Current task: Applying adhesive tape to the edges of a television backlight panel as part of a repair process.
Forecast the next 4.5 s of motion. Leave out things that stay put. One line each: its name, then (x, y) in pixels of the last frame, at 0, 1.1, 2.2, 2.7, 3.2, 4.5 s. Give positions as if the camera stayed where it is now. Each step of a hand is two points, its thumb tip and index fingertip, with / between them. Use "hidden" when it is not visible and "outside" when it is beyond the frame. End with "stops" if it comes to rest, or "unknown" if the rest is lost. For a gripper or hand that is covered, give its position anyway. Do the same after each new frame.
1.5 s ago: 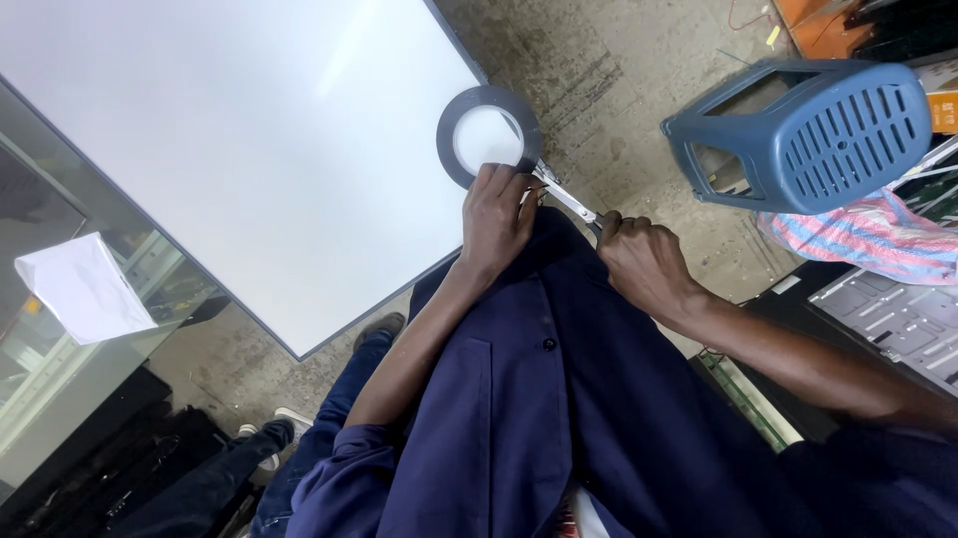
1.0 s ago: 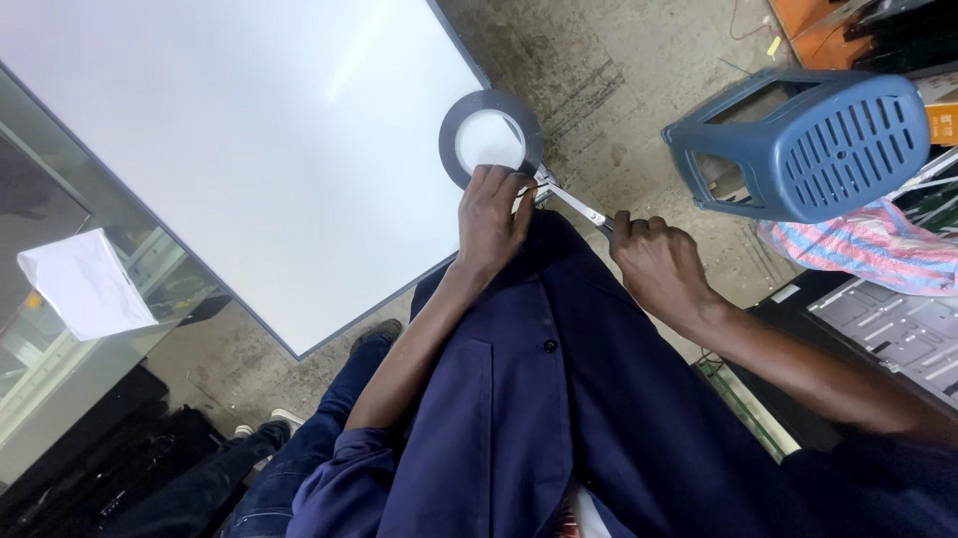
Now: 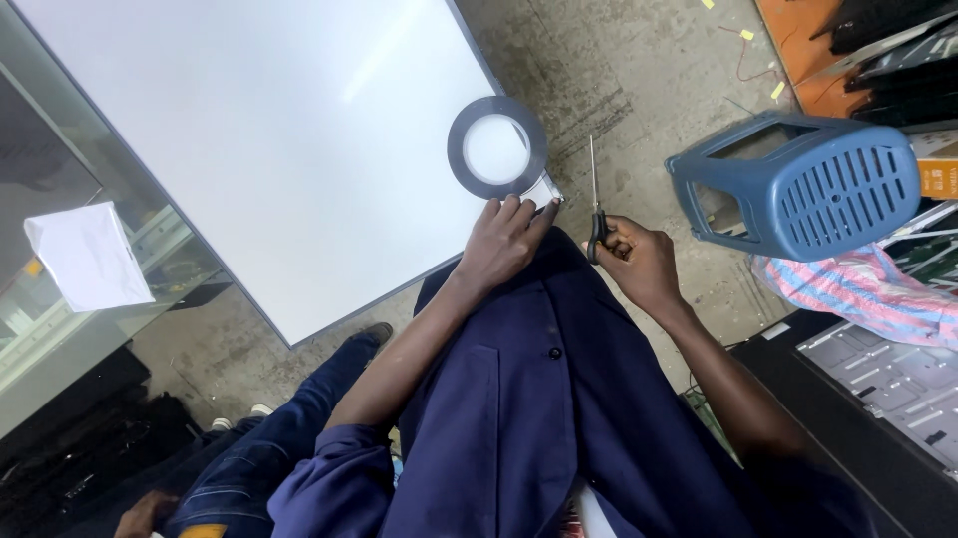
black adhesive tape roll: (495, 148) (481, 154) (233, 379) (201, 337) (262, 300) hidden
scissors with black and yellow handles: (596, 209) (553, 101) (581, 184) (609, 161) (641, 84) outside
white television backlight panel: (272, 105) (272, 105) (229, 29) (236, 33) (237, 3) outside
left hand: (539, 218)/(554, 209) (443, 155)/(428, 151) (225, 370)/(186, 355) (204, 330)/(176, 308) (261, 285)/(248, 269) (473, 259)/(478, 256)
right hand: (599, 245)/(594, 222) (536, 128)/(541, 112) (590, 171)/(578, 180) (616, 151)/(599, 157) (646, 68)/(629, 82) outside

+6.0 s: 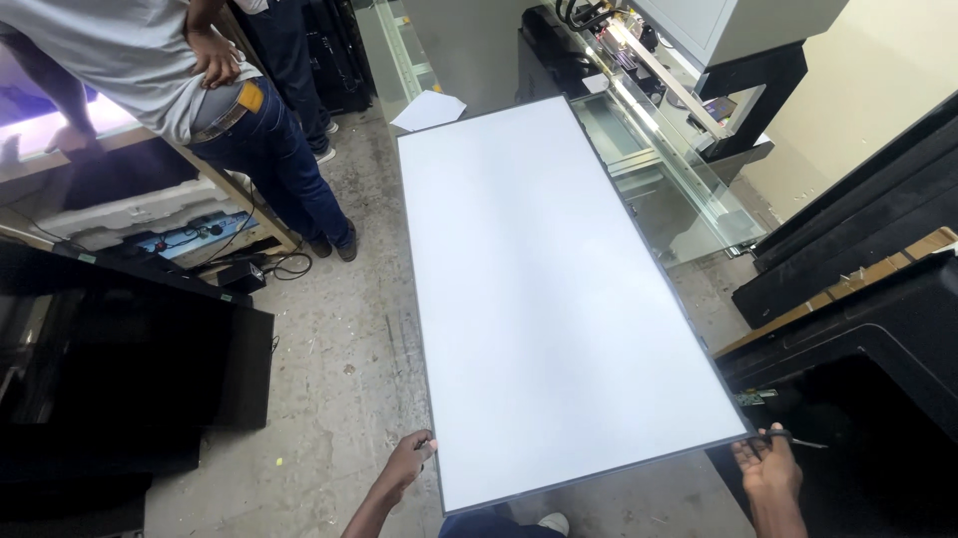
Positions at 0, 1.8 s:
black adhesive tape roll: (422, 445) (269, 412)
scissors with black and yellow handles: (778, 435) (500, 380)
white television backlight panel: (531, 276) (501, 247)
left hand: (436, 439)/(438, 446) (278, 408)/(296, 398)
right hand: (775, 424)/(763, 433) (487, 394)/(490, 385)

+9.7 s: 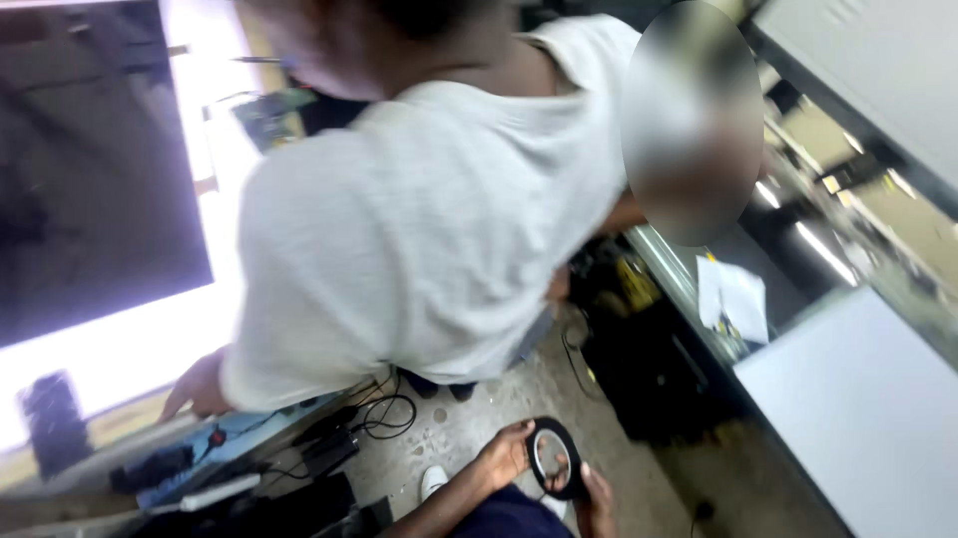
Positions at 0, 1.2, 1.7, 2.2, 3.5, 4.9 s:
black adhesive tape roll: (552, 457) (772, 507) (816, 432) (845, 449) (773, 410) (764, 411)
left hand: (534, 426)/(534, 423) (752, 465)/(752, 465) (810, 442)/(803, 424) (829, 437)/(834, 438) (754, 390)/(759, 389) (727, 384)/(721, 387)
right hand: (586, 471)/(560, 468) (808, 523)/(772, 501) (796, 445)/(797, 436) (827, 456)/(842, 442) (766, 409)/(758, 399) (753, 395)/(750, 398)

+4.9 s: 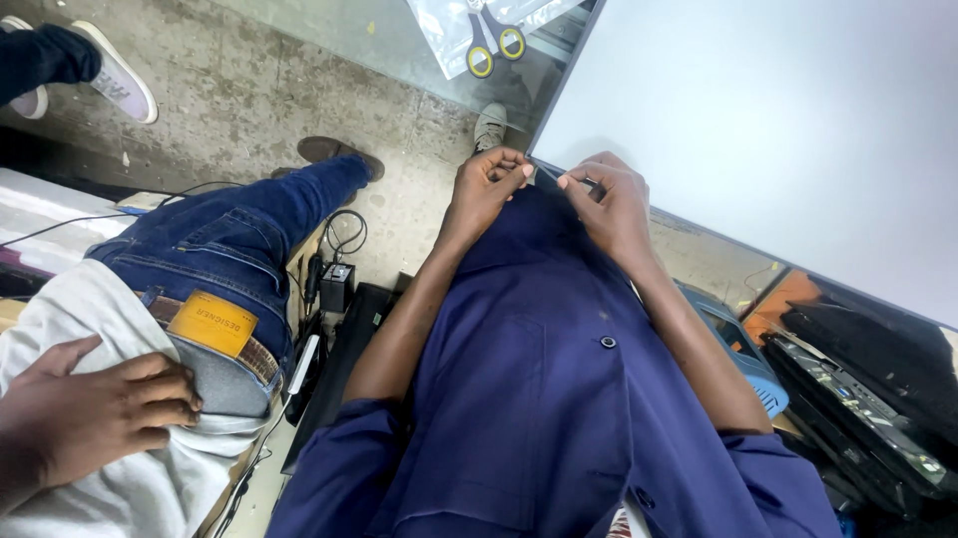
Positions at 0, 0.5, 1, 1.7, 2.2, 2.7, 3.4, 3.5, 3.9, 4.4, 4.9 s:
left hand: (530, 170)/(529, 166) (535, 172)/(533, 169) (541, 174)/(542, 174) (549, 167)/(552, 174) (548, 167)/(551, 174) (549, 166)/(551, 174) (550, 172)/(550, 174) (549, 171)/(550, 174) (545, 170)/(546, 172) stops

